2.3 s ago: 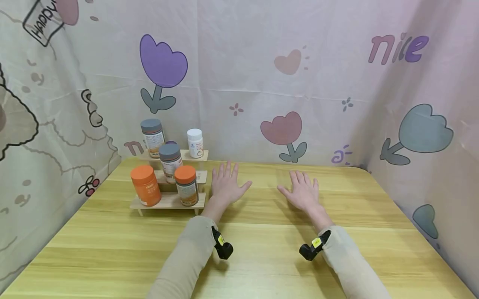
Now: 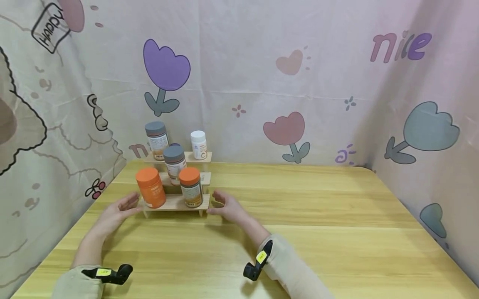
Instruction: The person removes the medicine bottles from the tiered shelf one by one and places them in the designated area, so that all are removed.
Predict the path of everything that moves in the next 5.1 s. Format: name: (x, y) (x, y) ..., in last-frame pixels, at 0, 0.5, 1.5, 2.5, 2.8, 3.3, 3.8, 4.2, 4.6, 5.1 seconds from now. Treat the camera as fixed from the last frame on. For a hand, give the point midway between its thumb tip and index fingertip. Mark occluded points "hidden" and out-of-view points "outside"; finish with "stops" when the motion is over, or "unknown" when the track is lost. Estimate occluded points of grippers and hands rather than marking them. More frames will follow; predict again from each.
wooden tiered shelf: (177, 187) (177, 187) (185, 189) (209, 195) (212, 196) stops
small white bottle: (199, 145) (199, 146) (207, 147) (233, 153) (237, 154) stops
gray-capped bottle with orange and white label: (158, 141) (157, 141) (166, 142) (192, 147) (196, 147) stops
gray-capped bottle with pale label: (176, 165) (176, 165) (184, 167) (211, 173) (215, 174) stops
orange-capped bottle with gray label: (191, 188) (191, 188) (199, 190) (226, 198) (230, 199) stops
solid orange bottle: (151, 188) (151, 188) (159, 189) (185, 196) (189, 197) stops
left hand: (131, 201) (136, 199) (144, 200) (169, 209) (171, 211) stops
right hand: (204, 202) (202, 203) (210, 206) (237, 215) (240, 216) (244, 218) (257, 202) (263, 170) (252, 153) (241, 143)

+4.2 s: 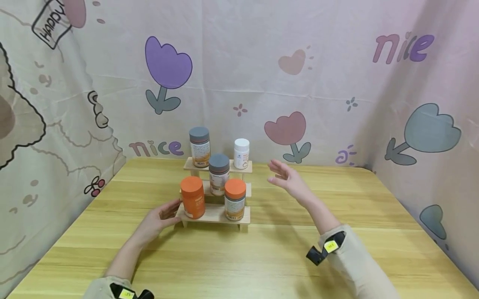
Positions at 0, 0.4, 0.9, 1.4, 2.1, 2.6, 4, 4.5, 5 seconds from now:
small white bottle: (242, 154) (242, 154) (242, 154) (241, 154) (249, 154) (266, 157) (279, 184) stops
right hand: (265, 170) (255, 152) (244, 143) (237, 145) (246, 147) (263, 151) (278, 179) (277, 179) (280, 175)

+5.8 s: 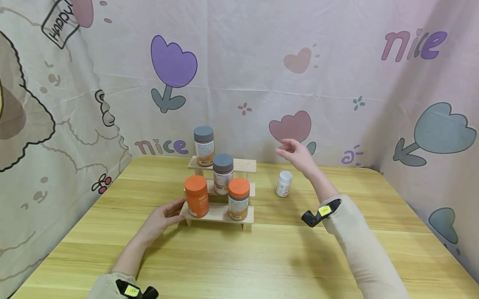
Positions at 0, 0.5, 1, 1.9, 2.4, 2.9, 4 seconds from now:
gray-capped bottle with orange and white label: (204, 146) (204, 146) (204, 146) (204, 146) (205, 146) (209, 147) (250, 143)
right hand: (275, 145) (254, 131) (226, 126) (198, 131) (196, 133) (201, 134) (246, 130)

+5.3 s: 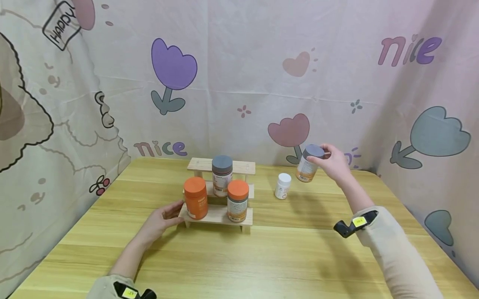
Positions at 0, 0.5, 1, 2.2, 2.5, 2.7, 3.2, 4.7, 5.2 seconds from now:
gray-capped bottle with orange and white label: (310, 164) (313, 179) (314, 185) stops
right hand: (310, 152) (314, 168) (315, 174) (317, 172) (318, 164) (314, 159) (285, 147) (220, 161) (216, 165)

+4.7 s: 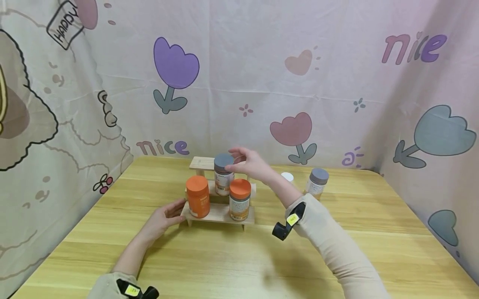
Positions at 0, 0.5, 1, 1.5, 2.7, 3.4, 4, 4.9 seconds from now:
gray-capped bottle with pale label: (224, 174) (224, 175) (225, 173) (231, 161) (287, 161) (305, 179) (309, 194) (306, 199)
right hand: (222, 160) (218, 164) (219, 162) (227, 150) (287, 149) (306, 169) (309, 185) (307, 191)

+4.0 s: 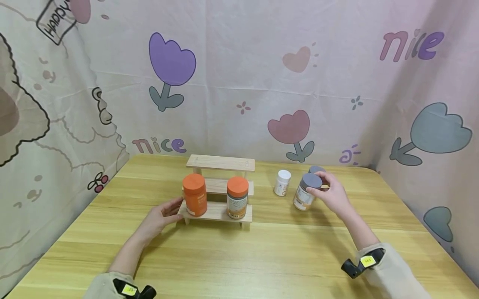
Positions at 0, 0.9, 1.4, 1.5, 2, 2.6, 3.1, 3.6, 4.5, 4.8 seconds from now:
right hand: (307, 183) (305, 189) (305, 188) (305, 188) (308, 182) (301, 168) (277, 167) (253, 173) (231, 186) (232, 186)

